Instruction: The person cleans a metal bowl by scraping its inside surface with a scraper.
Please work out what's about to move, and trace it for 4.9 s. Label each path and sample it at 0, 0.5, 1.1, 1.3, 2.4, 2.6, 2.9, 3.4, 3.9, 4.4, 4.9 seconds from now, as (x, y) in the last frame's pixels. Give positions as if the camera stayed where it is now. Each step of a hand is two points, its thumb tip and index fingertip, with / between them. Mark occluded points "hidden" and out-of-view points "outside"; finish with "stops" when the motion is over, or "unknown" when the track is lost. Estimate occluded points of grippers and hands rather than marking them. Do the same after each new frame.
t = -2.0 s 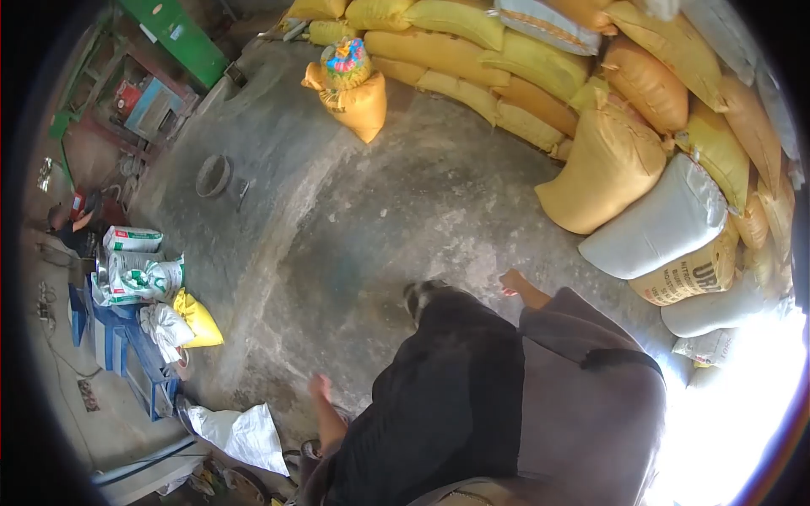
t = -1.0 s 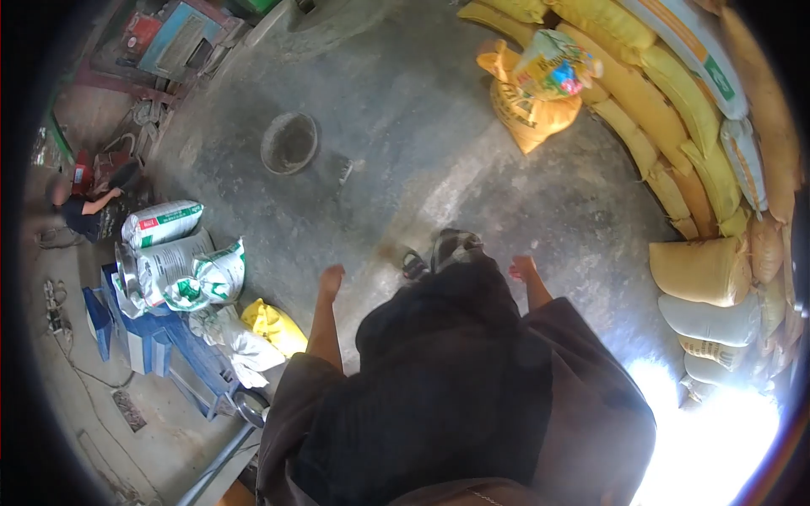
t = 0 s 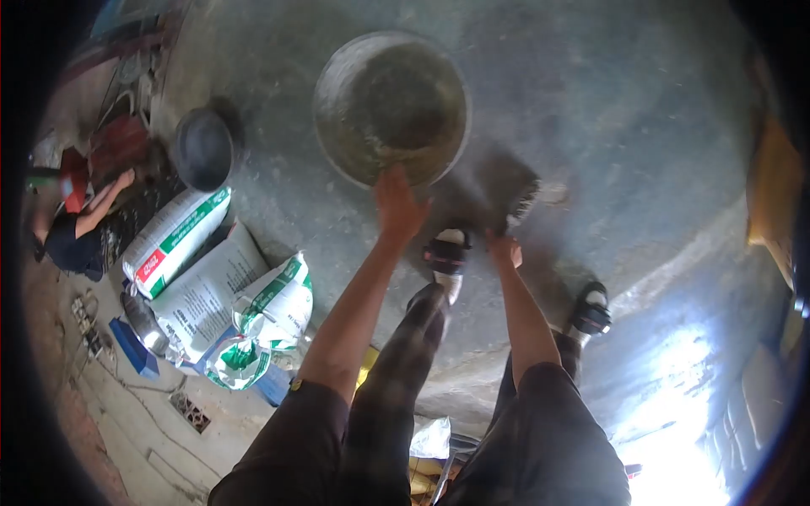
round gray metal bowl: (392, 110) (398, 115) (708, 310) hidden hidden (699, 492) (700, 472) (692, 435) stops
gray handled wire brush (scraper): (521, 209) (546, 239) (641, 450) outside outside outside outside (678, 452) (677, 450) (679, 446) (686, 448)
left hand: (429, 198)/(400, 167) (431, 189)/(420, 186) (681, 448)/(671, 421) unknown
right hand: (487, 233)/(503, 243) (532, 271)/(538, 275) (619, 469)/(604, 473) outside outside outside outside (672, 458)/(673, 459) (672, 452)/(673, 453) (675, 450)/(675, 451) (681, 451)/(681, 452)

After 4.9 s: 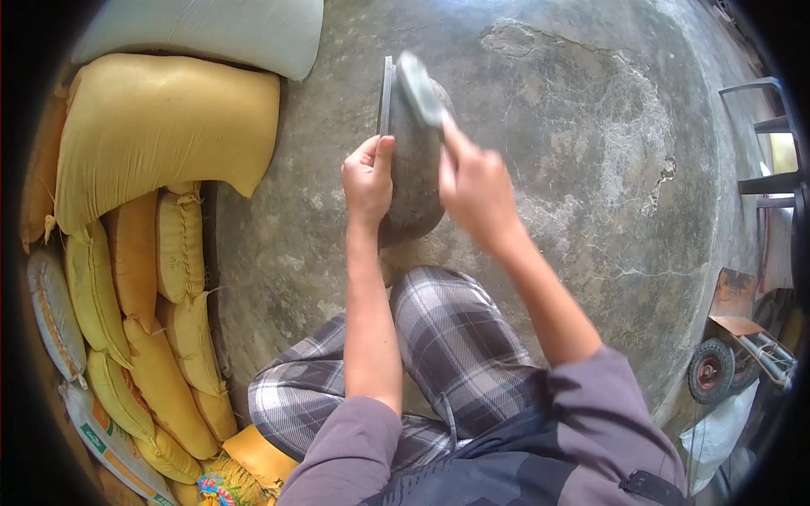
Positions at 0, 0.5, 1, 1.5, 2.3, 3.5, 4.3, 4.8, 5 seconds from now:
gray handled wire brush (scraper): (425, 99) (427, 75) (406, 75) (420, 109) (447, 82) (437, 81) (409, 84) (389, 105) (413, 145)
left hand: (391, 140)/(399, 147) (386, 134)/(397, 156) (371, 111)/(388, 132) (368, 101)/(390, 118) (384, 110)/(392, 127) (378, 91)/(390, 111) (374, 101)/(391, 119) (356, 91)/(384, 107) (351, 91)/(377, 109)
right hand: (449, 157)/(453, 119) (442, 128)/(446, 96) (422, 140)/(428, 101) (435, 184)/(438, 135) (461, 127)/(464, 98) (455, 138)/(460, 103) (443, 153)/(436, 112) (432, 175)/(421, 133) (443, 204)/(435, 165)

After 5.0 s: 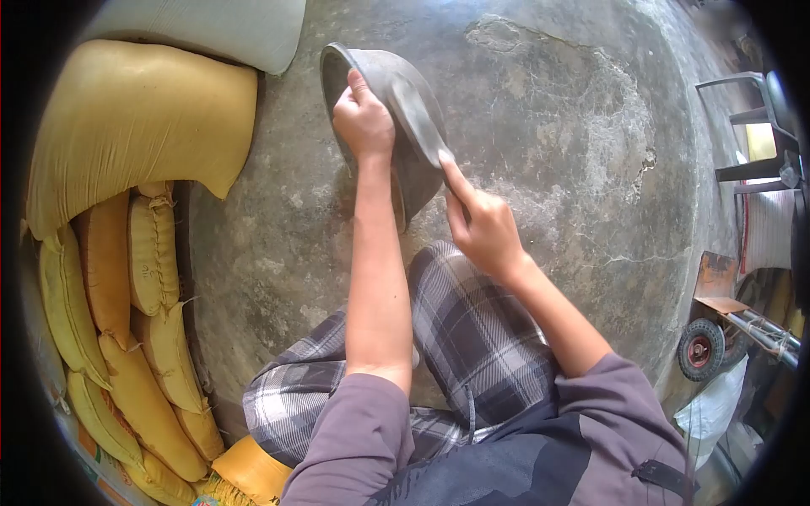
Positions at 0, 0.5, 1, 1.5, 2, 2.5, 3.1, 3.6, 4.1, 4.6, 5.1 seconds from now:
round gray metal bowl: (400, 132) (403, 125) (368, 142) (414, 154) (420, 152) (420, 156) (445, 157) (456, 158) (454, 152) (470, 160) (468, 156)
gray handled wire brush (scraper): (420, 124) (478, 114) (471, 153) (546, 146) (525, 178) (519, 174) (490, 183) (494, 207) (487, 219) (486, 204) (498, 176)
left hand: (354, 68)/(376, 90) (392, 86)/(387, 95) (341, 139)/(340, 145) (510, 182)/(493, 147) (359, 201)/(340, 214) (360, 167)/(345, 131) (383, 144)/(381, 107) (395, 148)/(391, 113) (421, 135)/(432, 96) (427, 136)/(442, 98) (424, 137)/(440, 101)
right hand: (452, 186)/(444, 145) (506, 171)/(504, 137) (503, 196)/(506, 169) (557, 191)/(558, 179) (541, 216)/(547, 198) (536, 205)/(536, 185) (517, 211)/(511, 193) (520, 225)/(514, 205) (507, 233)/(501, 209) (515, 233)/(509, 204) (515, 220)/(512, 188)

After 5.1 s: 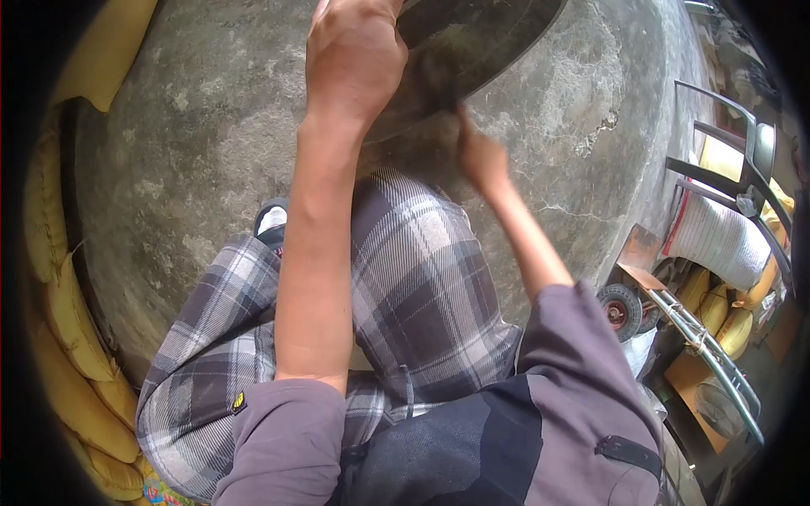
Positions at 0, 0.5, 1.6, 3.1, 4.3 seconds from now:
round gray metal bowl: (449, 40) (457, 45) (464, 63) (507, 72) (520, 72)
gray handled wire brush (scraper): (445, 86) (438, 94) (437, 109) (510, 99) (511, 101)
left hand: outside outside (374, 40)/outside (419, 56)/outside (429, 66)/(448, 11)
right hand: (456, 142)/(461, 104) (445, 156)/(451, 116) (449, 151)/(451, 125) (498, 147)/(501, 124) (495, 149)/(502, 126)

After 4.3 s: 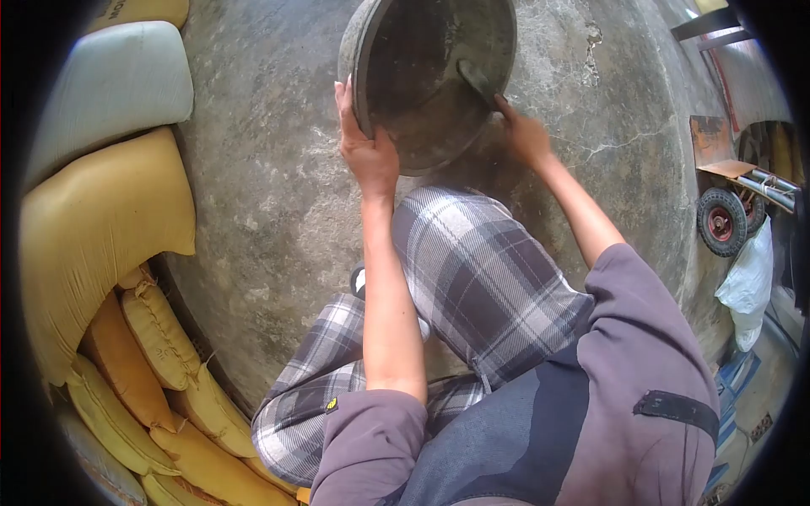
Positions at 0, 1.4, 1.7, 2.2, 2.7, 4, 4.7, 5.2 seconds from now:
round gray metal bowl: (430, 73) (399, 97) (412, 95) (429, 91) (419, 101) (432, 54) (428, 45) (444, 47)
gray handled wire brush (scraper): (481, 86) (422, 151) (434, 140) (441, 143) (448, 144) (462, 103) (501, 102) (496, 91)
left hand: (369, 121)/(344, 81) (353, 157)/(322, 144) (358, 152)/(326, 136) (373, 146)/(347, 116) (373, 155)/(344, 127) (352, 17)/outside (353, 29)/outside (383, 22)/outside
right hand: (497, 133)/(492, 110) (459, 171)/(447, 150) (461, 160)/(453, 140) (471, 163)/(460, 141) (481, 161)/(471, 140) (486, 133)/(479, 106) (525, 123)/(521, 100) (516, 127)/(512, 108)

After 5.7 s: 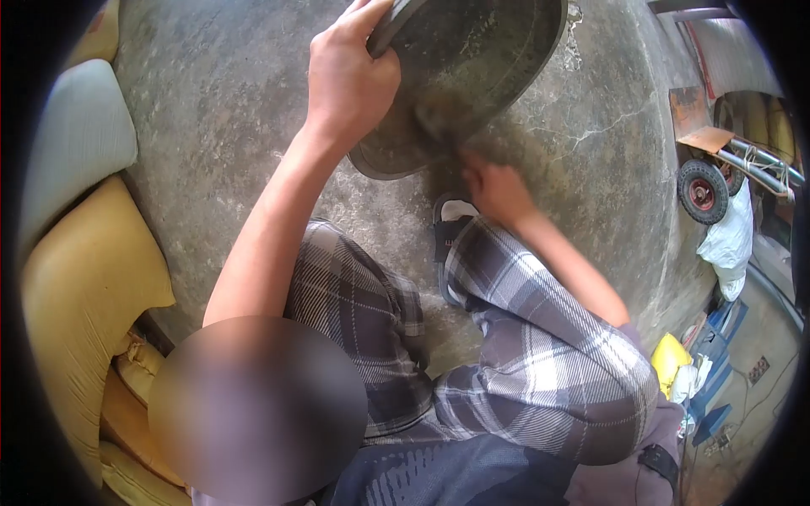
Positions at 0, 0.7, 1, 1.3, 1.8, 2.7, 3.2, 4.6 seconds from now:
round gray metal bowl: (456, 70) (490, 67) (485, 73) (482, 68) (492, 65) (490, 68) (493, 64) (476, 67)
gray handled wire brush (scraper): (443, 132) (501, 93) (485, 111) (457, 125) (479, 118) (553, 84) (525, 112) (538, 112)
left hand: (376, 44)/outside (415, 43)/outside (402, 48)/outside (393, 45)/outside (400, 44)/outside (416, 33)/outside (430, 25)/outside (384, 46)/outside
right hand: (481, 161)/(473, 138) (508, 141)/(504, 120) (510, 143)/(506, 121) (478, 167)/(479, 138) (489, 155)/(487, 128) (561, 138)/(557, 114) (542, 151)/(539, 127) (534, 166)/(535, 141)

